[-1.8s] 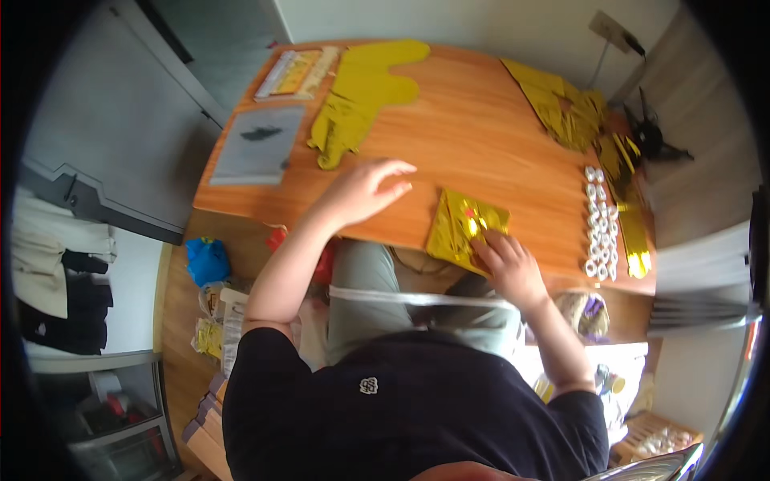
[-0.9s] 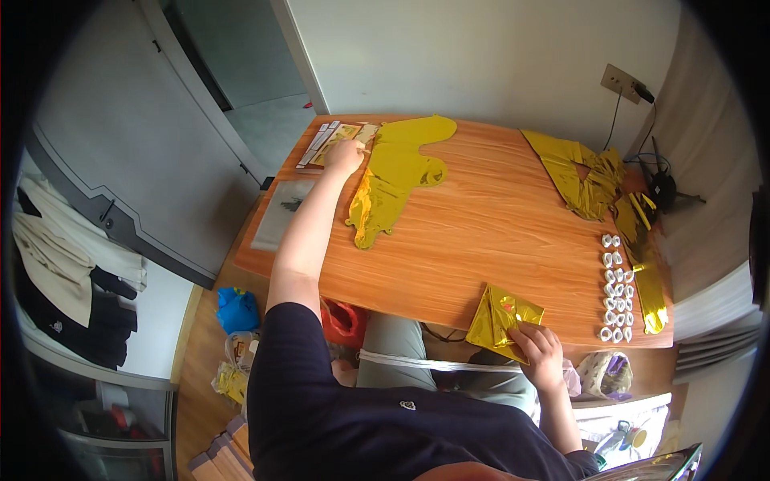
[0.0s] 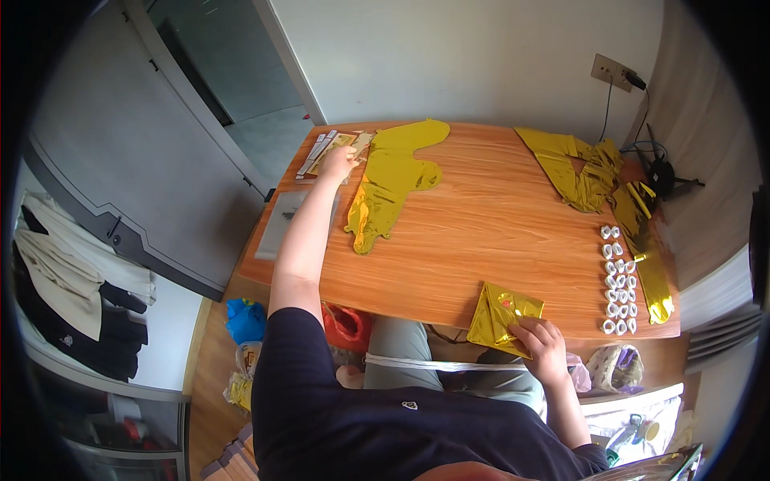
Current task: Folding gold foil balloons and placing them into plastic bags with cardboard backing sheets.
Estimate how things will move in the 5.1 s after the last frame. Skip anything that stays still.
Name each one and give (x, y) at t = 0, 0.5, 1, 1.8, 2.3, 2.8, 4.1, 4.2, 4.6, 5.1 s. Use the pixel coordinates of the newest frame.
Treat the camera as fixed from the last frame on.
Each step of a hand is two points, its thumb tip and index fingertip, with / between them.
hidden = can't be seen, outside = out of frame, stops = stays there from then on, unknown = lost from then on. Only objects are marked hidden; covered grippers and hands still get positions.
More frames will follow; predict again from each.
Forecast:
folded gold foil balloon: (505, 320) (505, 319) (508, 322) (580, 321) (644, 363) (588, 341) (506, 294) (502, 299) (506, 300) (510, 298)
cardboard backing sheet: (333, 154) (346, 151) (343, 130) (491, 285) (504, 296) (504, 296) (504, 296) (504, 296) (507, 303) (512, 300)
small white ribbon roll: (609, 326) (609, 326) (609, 326) (609, 326) (609, 326) (514, 274) hidden hidden hidden hidden
left hand: (355, 163)/(352, 150) (351, 151)/(351, 141) (333, 133)/(332, 123) (461, 286)/(451, 263) (603, 331)/(608, 323) (507, 281)/(506, 267) (492, 310)/(489, 271) (496, 311)/(492, 271) (490, 334)/(490, 265) (476, 335)/(483, 256)
right hand: (519, 344)/(515, 328) (518, 344)/(514, 328) (523, 345)/(521, 331) (589, 347)/(586, 334) (637, 384)/(637, 374) (587, 364)/(585, 352) (521, 294)/(537, 268) (508, 297)/(514, 266) (494, 319)/(501, 276) (506, 318)/(514, 275)

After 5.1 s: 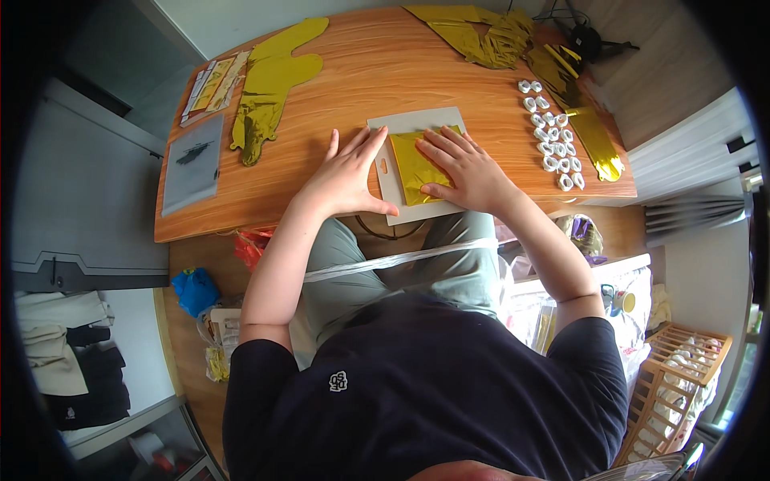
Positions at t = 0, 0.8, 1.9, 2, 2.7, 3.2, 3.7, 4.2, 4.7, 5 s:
folded gold foil balloon: (423, 166) (428, 163) (438, 164) (439, 164) (440, 165) (442, 162) (442, 163) (442, 162) (440, 162) (434, 162)
left hand: (396, 215)/(381, 128) (422, 176)/(425, 130) (437, 177)/(448, 133) (437, 178)/(447, 133) unknown
right hand: (425, 189)/(422, 140) (440, 172)/(441, 137) (408, 241)/(415, 202) (406, 241)/(414, 202) (400, 239)/(411, 201) (403, 231)/(411, 200) (403, 239)/(409, 205) (410, 228)/(414, 201) (447, 195)/(442, 175) (450, 174)/(447, 145)

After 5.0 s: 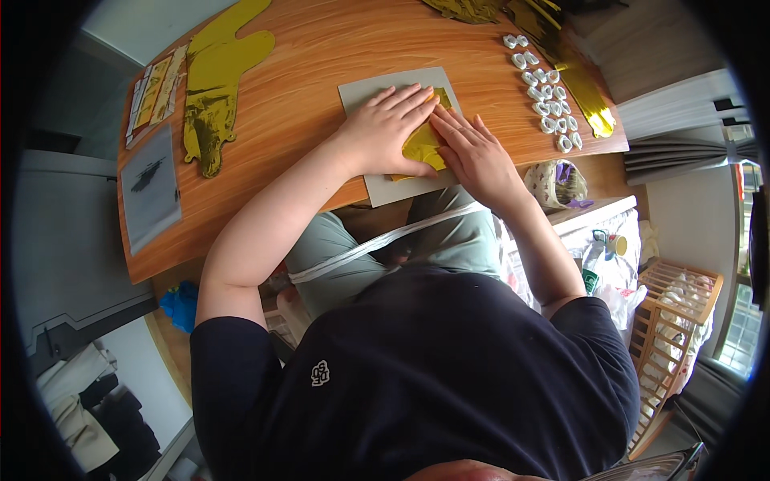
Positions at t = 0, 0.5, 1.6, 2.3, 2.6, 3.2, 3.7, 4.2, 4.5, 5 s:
folded gold foil balloon: (423, 135) (417, 134) (409, 133) (410, 131) (413, 131) (410, 124) stops
clear plastic bag: (152, 186) (152, 186) (152, 186) (152, 186) (152, 186) (152, 186) (150, 187) (132, 184) (168, 176) (240, 172)
right hand: (444, 147)/(437, 115) (401, 130)/(406, 85) (391, 137)/(396, 91) (387, 150)/(395, 89) (388, 135)/(396, 81) (379, 161)/(388, 98) (381, 161)/(386, 101) (382, 158)/(386, 102) stops

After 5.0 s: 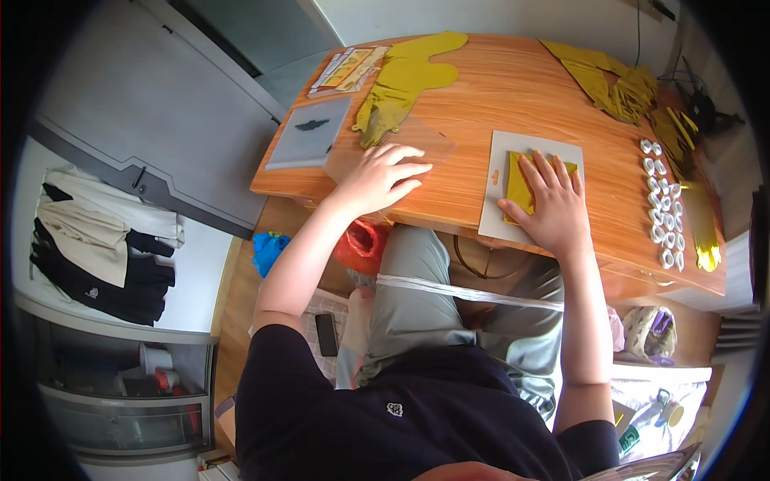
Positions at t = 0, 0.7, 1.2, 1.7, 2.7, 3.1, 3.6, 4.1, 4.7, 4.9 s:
folded gold foil balloon: (541, 186) (546, 184) (546, 183) (539, 181) (519, 179) (517, 180) (517, 180) (501, 172) (503, 175) (492, 175)
cardboard backing sheet: (533, 189) (538, 184) (538, 182) (532, 181) (512, 176) (510, 178) (510, 179) (495, 174) (496, 175) (486, 175)
clear plastic bag: (391, 156) (433, 178) (442, 176) (447, 169) (451, 167) (451, 169) (451, 171) (454, 172) (457, 172) (461, 175)
left hand: (419, 185)/(430, 161) (488, 215)/(489, 162) (479, 189)/(479, 159) (491, 177)/(476, 142) (485, 170)/(484, 142) (487, 176)/(490, 146) (482, 190)/(486, 153) unknown
right hand: (507, 201)/(530, 158) (510, 188)/(540, 148) (508, 187)/(540, 149) (499, 186)/(531, 148) (500, 177)/(505, 146) (500, 179)/(505, 146) (500, 179)/(505, 145) (486, 169)/(495, 129) (534, 203)/(540, 182) (521, 201)/(527, 181)

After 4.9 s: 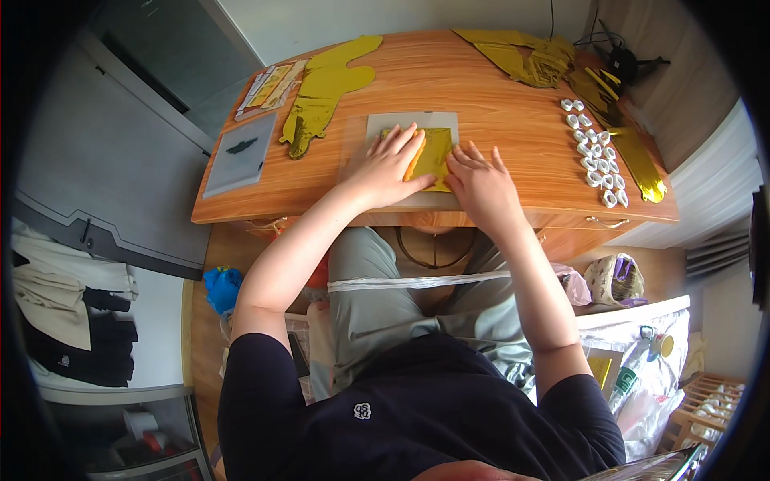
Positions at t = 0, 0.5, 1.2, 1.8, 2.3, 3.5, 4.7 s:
folded gold foil balloon: (419, 160) (399, 163) (399, 187) (418, 236) (425, 239) (429, 227) (436, 232)
cardboard backing sheet: (413, 161) (394, 162) (391, 186) (411, 235) (418, 238) (422, 227) (427, 231)
clear plastic bag: (387, 162) (391, 163) (393, 186) (413, 235) (418, 238) (423, 227) (429, 231)
left hand: (431, 181)/(419, 133) (428, 178)/(424, 140) (404, 178)/(405, 142) (348, 210)/(358, 219) (352, 223)/(357, 222) (374, 237)/(398, 227) (363, 236)/(373, 234)
right hand: (451, 179)/(454, 158) (436, 184)/(439, 163) (441, 233)/(441, 184) (481, 248)/(474, 238) (487, 255)/(482, 243) (479, 259)/(482, 238) (483, 253)/(491, 239)

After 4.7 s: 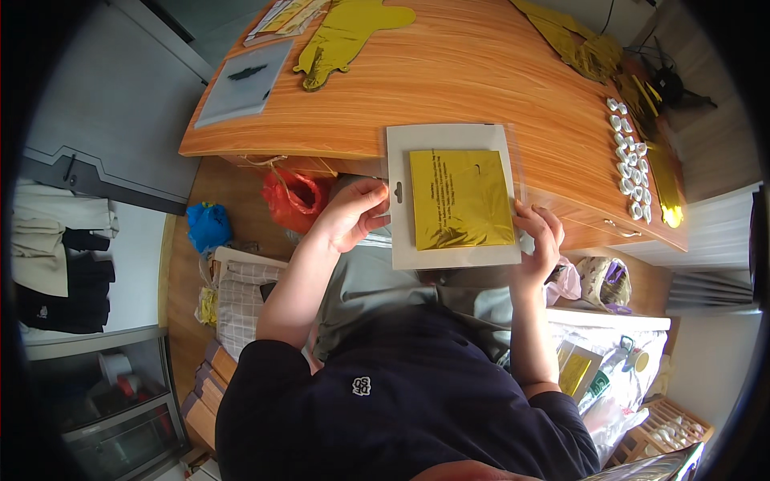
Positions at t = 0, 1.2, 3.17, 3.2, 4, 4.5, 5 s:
folded gold foil balloon: (461, 198) (464, 201) (442, 241) (447, 246) (451, 270) (461, 259) (415, 145)
cardboard backing sheet: (451, 196) (454, 198) (451, 247) (456, 251) (454, 271) (465, 264) (425, 154)
clear plastic bag: (454, 196) (456, 198) (448, 248) (453, 253) (454, 271) (463, 264) (422, 154)
left hand: (377, 187)/(388, 188) (395, 180)/(434, 182) (402, 271)/(422, 271) (393, 274)/(413, 276) (390, 284)/(403, 281) (396, 268)/(400, 273) (359, 173)/(369, 159)
right hand: (505, 232)/(518, 219) (507, 240)/(526, 217) (548, 250)/(525, 242) (546, 250)/(522, 241) (510, 266)/(507, 272) (525, 262)/(517, 260) outside/(651, 464)

